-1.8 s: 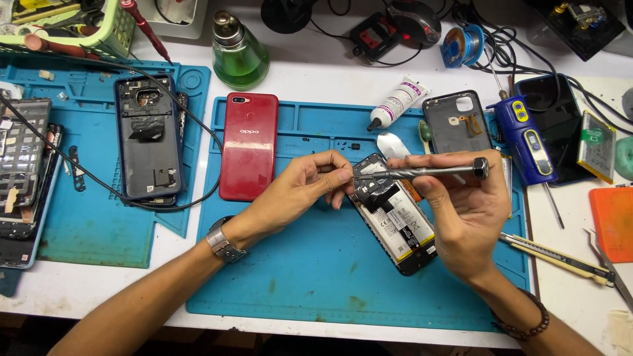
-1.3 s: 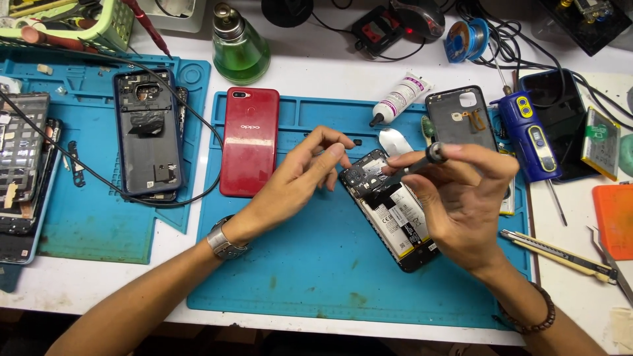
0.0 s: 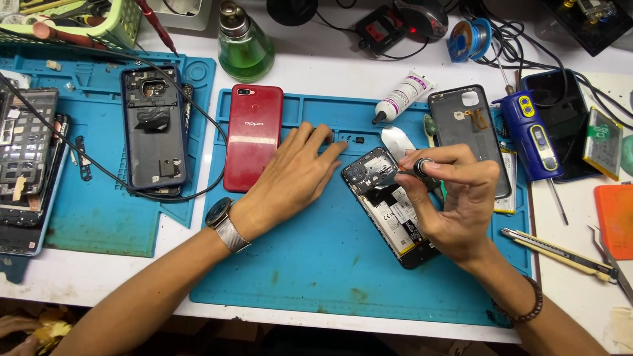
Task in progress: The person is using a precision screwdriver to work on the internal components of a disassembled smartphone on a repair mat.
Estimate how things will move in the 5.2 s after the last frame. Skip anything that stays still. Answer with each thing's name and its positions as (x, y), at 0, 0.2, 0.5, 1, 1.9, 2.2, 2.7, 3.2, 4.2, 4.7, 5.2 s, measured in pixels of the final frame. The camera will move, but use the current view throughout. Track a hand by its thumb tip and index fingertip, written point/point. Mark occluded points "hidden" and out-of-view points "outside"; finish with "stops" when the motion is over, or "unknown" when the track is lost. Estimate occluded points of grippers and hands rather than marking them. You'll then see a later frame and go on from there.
silver precision screwdriver: (408, 172) (409, 170) (410, 167) (394, 188) (405, 174) (404, 170) (421, 161) (420, 163) (402, 173) stops
left hand: (338, 161)/(343, 141) (334, 158)/(336, 149) (336, 158)/(341, 142) (327, 150)/(337, 149) (343, 153)/(337, 158) (351, 162)/(349, 156) (353, 166)/(351, 157) (357, 172)/(356, 165) (338, 147)/(336, 145) (326, 134)/(334, 138) (343, 130)/(341, 141)
right hand: (402, 181)/(434, 167) (403, 178)/(436, 164) (415, 175)/(437, 157) (385, 206)/(416, 189) (395, 186)/(434, 168) (396, 184)/(427, 143) (431, 163)/(447, 154) (427, 161)/(450, 155) (410, 181)/(442, 164) (423, 166)/(449, 152) (412, 174)/(434, 162)

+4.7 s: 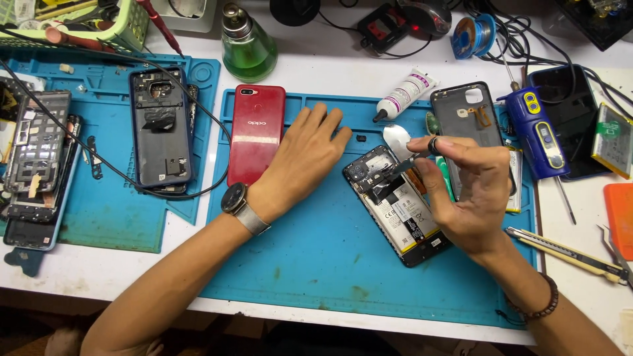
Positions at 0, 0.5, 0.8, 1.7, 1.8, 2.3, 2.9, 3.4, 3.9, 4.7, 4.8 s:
silver precision screwdriver: (403, 166) (403, 171) (400, 166) (399, 170) (399, 166) (394, 169) (419, 171) (411, 172) (396, 154) (373, 141) (372, 143)
left hand: (327, 132)/(335, 137) (344, 129)/(341, 139) (334, 127)/(335, 138) (326, 130)/(338, 141) (327, 127)/(337, 139) (352, 156)/(350, 151) (359, 174)/(365, 168) (360, 173)/(361, 169) (371, 193)/(358, 134) (335, 150)/(336, 135) (334, 150)/(334, 137)
right hand: (422, 164)/(446, 149) (411, 172)/(432, 160) (418, 164)/(432, 151) (415, 166)/(437, 155) (414, 165)/(435, 150) (397, 179)/(414, 162) (426, 174)/(446, 164) (415, 177)/(435, 167) (408, 157)/(435, 145) (377, 147)/(396, 127) (376, 139)/(400, 126)

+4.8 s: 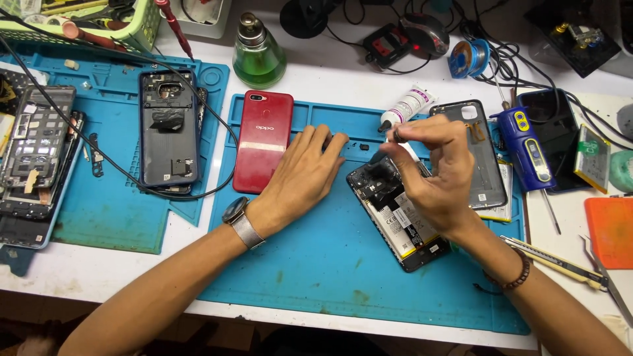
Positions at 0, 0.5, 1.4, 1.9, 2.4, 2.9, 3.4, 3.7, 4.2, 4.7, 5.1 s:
silver precision screwdriver: (382, 150) (384, 149) (411, 129) (397, 134) (408, 131) (400, 145) (404, 146) (400, 153) (399, 164) stops
left hand: (341, 157)/(341, 144) (337, 159)/(344, 149) (335, 161)/(356, 140) (337, 162)/(358, 149) (335, 161)/(350, 150) (352, 162)/(353, 156) (357, 162)/(358, 157) (329, 156)/(356, 139) (333, 148)/(349, 137) (339, 154)/(348, 145) (339, 157)/(350, 152)
right hand: (384, 147)/(410, 135) (390, 147)/(404, 132) (411, 129)/(422, 117) (401, 135)/(408, 125) (413, 132)/(422, 120) (409, 144)/(420, 134) (409, 146)/(431, 126) (405, 160)/(428, 145) (382, 177)/(426, 158) (387, 173)/(419, 151) (391, 163)/(408, 156)

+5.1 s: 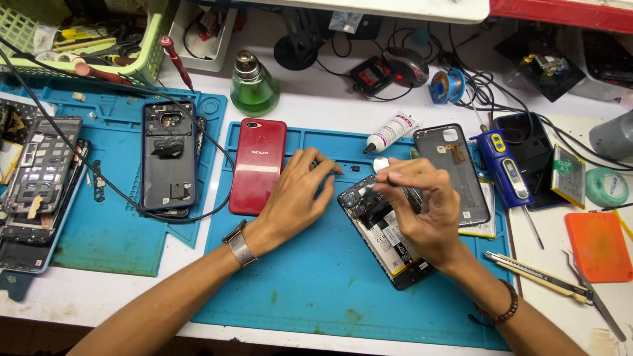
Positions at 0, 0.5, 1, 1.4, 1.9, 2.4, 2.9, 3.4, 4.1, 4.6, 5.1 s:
silver precision screwdriver: (381, 185) (412, 151) (429, 135) (407, 150) (386, 161) (386, 162) (390, 161) (387, 167) (384, 171) (377, 172) (382, 163)
opened black smartphone with exposed white battery: (386, 232) (392, 235) (388, 234) (364, 223) stops
left hand: (330, 180)/(340, 175) (370, 233)/(374, 183) (359, 256)/(373, 190) (345, 233)/(336, 181) (319, 172)/(331, 161) (332, 178)/(339, 163) (333, 181)/(335, 179) (333, 183)/(335, 181) (336, 181)/(341, 180) (330, 178)/(334, 175) (306, 169)/(327, 162)
right hand: (376, 185)/(391, 179) (410, 158)/(410, 131) (440, 133)/(416, 124) (411, 148)/(417, 135) (389, 164)/(395, 156) (391, 161)/(395, 151) (395, 160)/(401, 149) (389, 170)/(395, 157) (387, 172)/(399, 162) (382, 173)/(393, 165) (384, 164)/(392, 158)

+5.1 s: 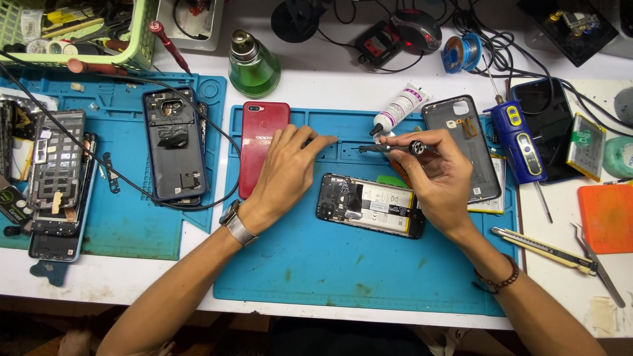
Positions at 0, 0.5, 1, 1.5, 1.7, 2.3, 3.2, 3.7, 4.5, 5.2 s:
silver precision screwdriver: (388, 148) (382, 158) (404, 153) (406, 156) (433, 142) (422, 160) (411, 169) (410, 167) (410, 162) (393, 154)
opened black smartphone with exposed white battery: (370, 206) (370, 206) (370, 206) (370, 206) (373, 205) (349, 187) stops
left hand: (311, 153)/(332, 144) (334, 162)/(338, 158) (345, 162)/(348, 157) (351, 170)/(350, 135) (368, 229)/(373, 165) (349, 210)/(359, 170) (359, 218)/(363, 175) (342, 165)/(338, 146) (315, 152)/(326, 147) (330, 161)/(335, 150)
right hand: (390, 149)/(398, 143) (388, 158)/(398, 151) (412, 150)/(432, 144) (417, 152)/(439, 146) (447, 141)/(473, 137) (433, 160)/(457, 150) (411, 168)/(430, 162) (406, 165)/(425, 158) (402, 165)/(413, 154) (401, 156)/(413, 149)

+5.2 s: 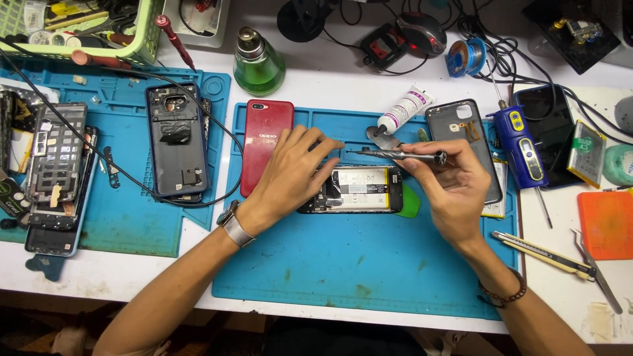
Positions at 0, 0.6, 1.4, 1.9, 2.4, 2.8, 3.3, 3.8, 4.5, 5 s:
silver precision screwdriver: (398, 155) (400, 161) (420, 186) (417, 193) (415, 193) (418, 196) (419, 194) (415, 197) stops
left hand: (334, 161)/(339, 150) (342, 163)/(343, 160) (346, 164)/(347, 149) (335, 154)/(336, 147) (333, 154)/(335, 147) (332, 153)/(335, 147) (333, 153)/(334, 147) (332, 152)/(334, 145) (334, 149)/(330, 143) (326, 145)/(326, 139)
right hand: (406, 158)/(418, 151) (408, 162)/(421, 154) (426, 182)/(450, 168) (414, 190)/(430, 180) (413, 189)/(426, 181) (413, 190)/(432, 184) (413, 190)/(432, 185) (414, 193)/(425, 190) (423, 203)/(433, 193) (420, 203)/(431, 190)

